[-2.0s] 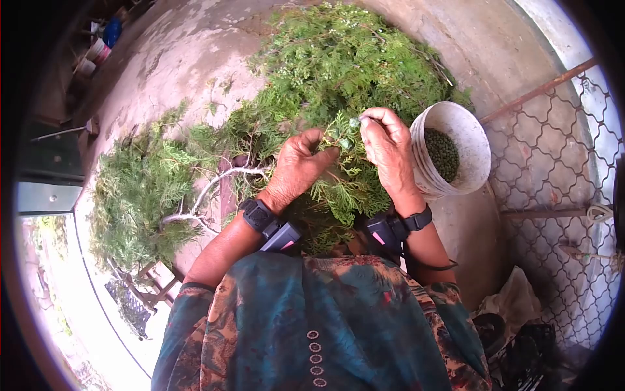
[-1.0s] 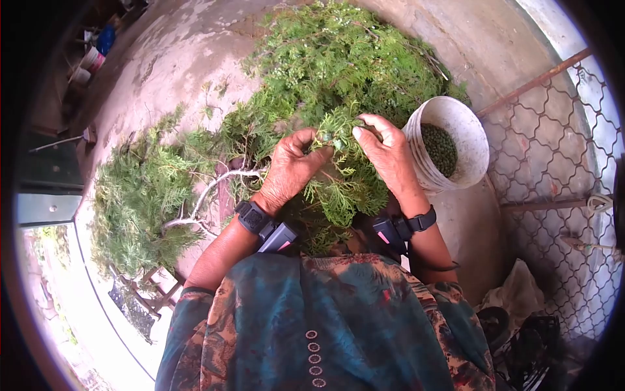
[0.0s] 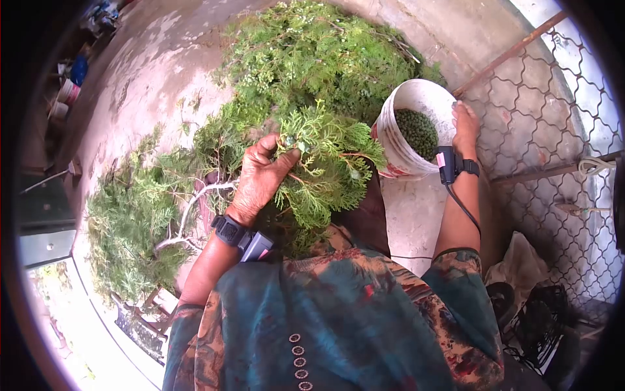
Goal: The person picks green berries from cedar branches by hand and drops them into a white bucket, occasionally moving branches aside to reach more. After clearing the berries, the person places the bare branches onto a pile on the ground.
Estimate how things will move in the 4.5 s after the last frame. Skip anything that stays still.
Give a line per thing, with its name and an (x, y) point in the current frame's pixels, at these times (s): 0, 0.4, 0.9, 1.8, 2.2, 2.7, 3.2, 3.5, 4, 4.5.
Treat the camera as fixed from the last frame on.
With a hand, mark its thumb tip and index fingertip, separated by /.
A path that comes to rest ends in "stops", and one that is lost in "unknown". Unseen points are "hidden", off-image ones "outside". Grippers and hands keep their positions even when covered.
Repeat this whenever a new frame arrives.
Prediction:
green cedar branch: (320, 174) (320, 184) (315, 179) (313, 177) (312, 183) (317, 191) (326, 167) (327, 169) (318, 176) (315, 186)
left hand: (295, 153)/(289, 154) (302, 163)/(302, 155) (289, 154)/(289, 144) (299, 148)/(302, 145) (298, 150)/(299, 149) (299, 153)/(304, 148) (301, 147)/(293, 154) (308, 145)/(303, 151) (297, 141)/(296, 145) (298, 147)/(299, 152)
right hand: (459, 101)/(454, 100) (318, 111)/(308, 116) (329, 140)/(325, 134) (309, 145)/(314, 139) (338, 120)/(328, 130) (297, 144)/(300, 135) (442, 97)/(436, 94) (479, 114)/(473, 112) (334, 106)/(325, 100) (313, 152)/(302, 124)

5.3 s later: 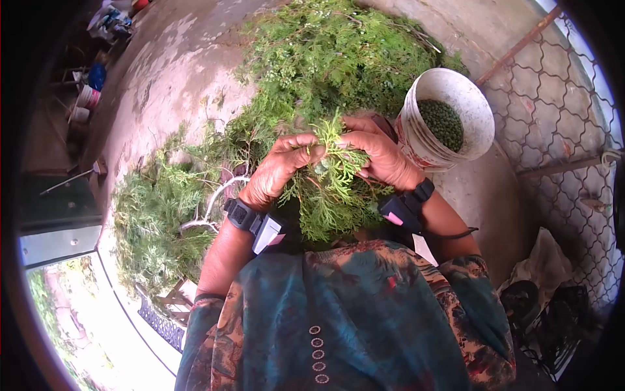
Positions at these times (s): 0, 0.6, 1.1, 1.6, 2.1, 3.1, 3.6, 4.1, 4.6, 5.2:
green cedar branch: (330, 186) (334, 177) (335, 175) (331, 175) (333, 174) (340, 167) (335, 186) stops
handful of green berries: hidden hidden hidden hidden hidden (445, 111) (374, 126) (334, 138) (340, 123) (343, 124)
left hand: (319, 152)/(321, 146) (321, 136)/(323, 135) (325, 139)/(326, 130) (317, 137)/(318, 133) (318, 135)/(317, 129) (313, 131)/(316, 130) (323, 136)/(326, 112) (325, 135)/(321, 127) (329, 140)/(320, 124) (317, 130)/(315, 128)
right hand: (343, 137)/(340, 139) (356, 118)/(346, 115) (335, 161)/(324, 145) (347, 131)/(347, 137) (341, 143)/(333, 143) (456, 106)/(448, 99) (380, 106)/(358, 109) (334, 116)/(322, 118) (347, 103)/(329, 109) (350, 103)/(337, 109)

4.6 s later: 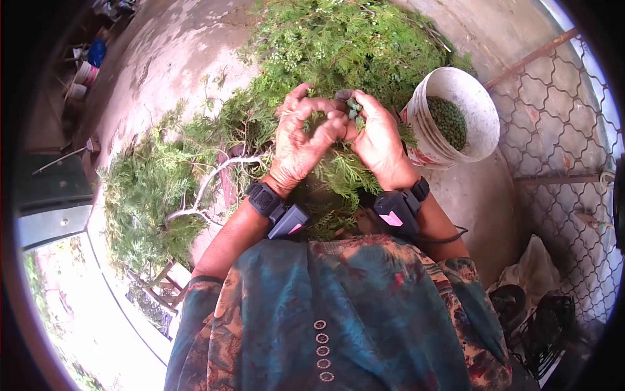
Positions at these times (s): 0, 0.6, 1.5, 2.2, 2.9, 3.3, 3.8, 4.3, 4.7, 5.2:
green cedar branch: (342, 178) (342, 178) (346, 154) (344, 153) (342, 150) (344, 151) (346, 157) (347, 156) (335, 137) (342, 143)
handful of green berries: (353, 110) (355, 112) hidden (450, 150) hidden hidden hidden hidden (469, 172) hidden
left hand: (343, 127)/(335, 110) (329, 115)/(328, 113) (336, 128)/(326, 93) (324, 117)/(323, 98) (322, 114)/(321, 95) (322, 113)/(319, 96) (324, 115)/(323, 96) (320, 110)/(318, 95) (309, 99)/(306, 87) (315, 104)/(315, 89)
right hand: (363, 91)/(343, 96) (365, 91)/(351, 97) (401, 131)/(399, 130) (462, 128)/(453, 130) (389, 144)/(385, 123) (388, 153)/(389, 127) (401, 163)/(390, 155) (401, 163)/(395, 152) (473, 162)/(462, 166) (504, 104)/(500, 102)

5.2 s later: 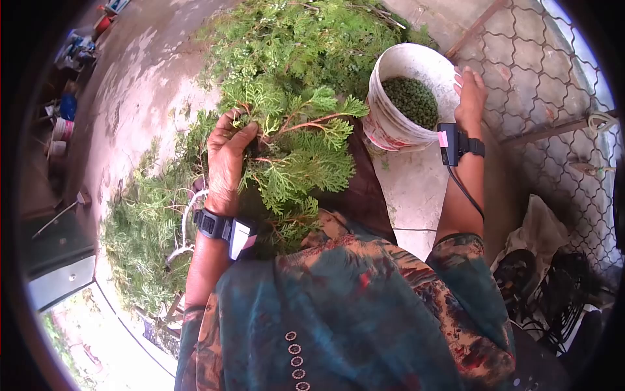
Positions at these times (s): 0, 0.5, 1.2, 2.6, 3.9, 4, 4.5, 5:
green cedar branch: (291, 154) (284, 163) (312, 174) (262, 167) (249, 170) (249, 171) (254, 173) (277, 154)
left hand: (252, 124)/(250, 110) (231, 124)/(249, 121) (284, 142)/(288, 121) (234, 121)/(246, 109) (217, 130)/(224, 130) (221, 130)/(227, 126) (243, 148)/(243, 124) (261, 153)/(269, 129)
right hand: (464, 67)/(459, 67) (354, 72)/(336, 79) (310, 116)/(312, 117) (255, 115)/(269, 105) (338, 60)/(333, 65) (300, 89)/(299, 101) (259, 134)/(264, 135) (297, 113)/(290, 109)

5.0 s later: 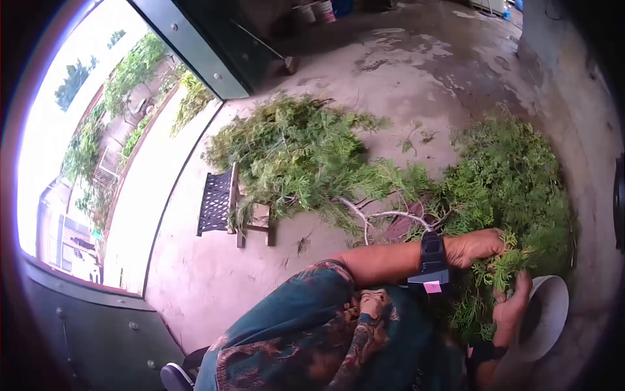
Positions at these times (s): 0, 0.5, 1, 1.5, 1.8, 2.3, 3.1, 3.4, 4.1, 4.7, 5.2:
green cedar branch: (493, 274) (507, 260) (500, 264) (486, 258) (483, 269) (483, 272) (480, 270) (477, 270) (471, 268) stops
handful of green berries: hidden hidden hidden (515, 265) (514, 264) (526, 292) (537, 325) (539, 327) (546, 327) stops
left hand: (498, 269)/(511, 264) (507, 251)/(516, 251) (504, 248)/(512, 244) (506, 220)/(506, 222) (509, 230)/(509, 234) (510, 233)/(510, 237) (497, 234)/(496, 239) (498, 228)/(498, 234) (490, 220)/(492, 224) (490, 226)/(492, 233) (486, 223)/(487, 232)
right hand: (519, 270)/(517, 262) (521, 266)/(513, 259) (509, 261)/(512, 252) (523, 257)/(516, 252) (525, 255)/(516, 250) (504, 261)/(511, 249) (548, 328)/(548, 316) (550, 330)/(549, 319) (554, 324)/(554, 319) (554, 324)/(561, 321) (555, 329)/(557, 324)

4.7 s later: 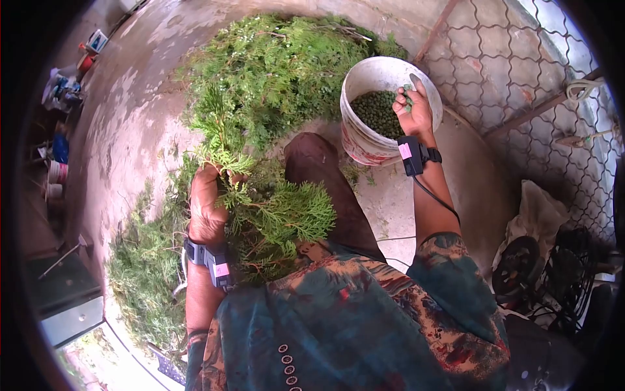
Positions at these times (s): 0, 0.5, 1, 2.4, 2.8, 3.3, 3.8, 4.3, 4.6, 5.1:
green cedar branch: (254, 198) (256, 199) (258, 200) (245, 200) (228, 208) (225, 208) (228, 197) (220, 211) (227, 209) (230, 215)
left hand: (215, 166)/(224, 167) (212, 169)/(223, 170) (212, 162)/(222, 163) (202, 233)/(170, 178) (207, 226)/(200, 203) (190, 195)/(200, 220) (208, 209)/(204, 190) (206, 221)/(210, 205) (210, 215)/(213, 219) (206, 208)/(208, 225)
right hand: (407, 89)/(410, 78) (414, 89)/(410, 85) (406, 93)/(413, 89) (256, 182)/(251, 169) (229, 190)/(235, 184) (194, 204)/(172, 198) (231, 174)/(228, 165) (210, 206)/(199, 189) (216, 206)/(205, 182) (214, 207)/(209, 185)

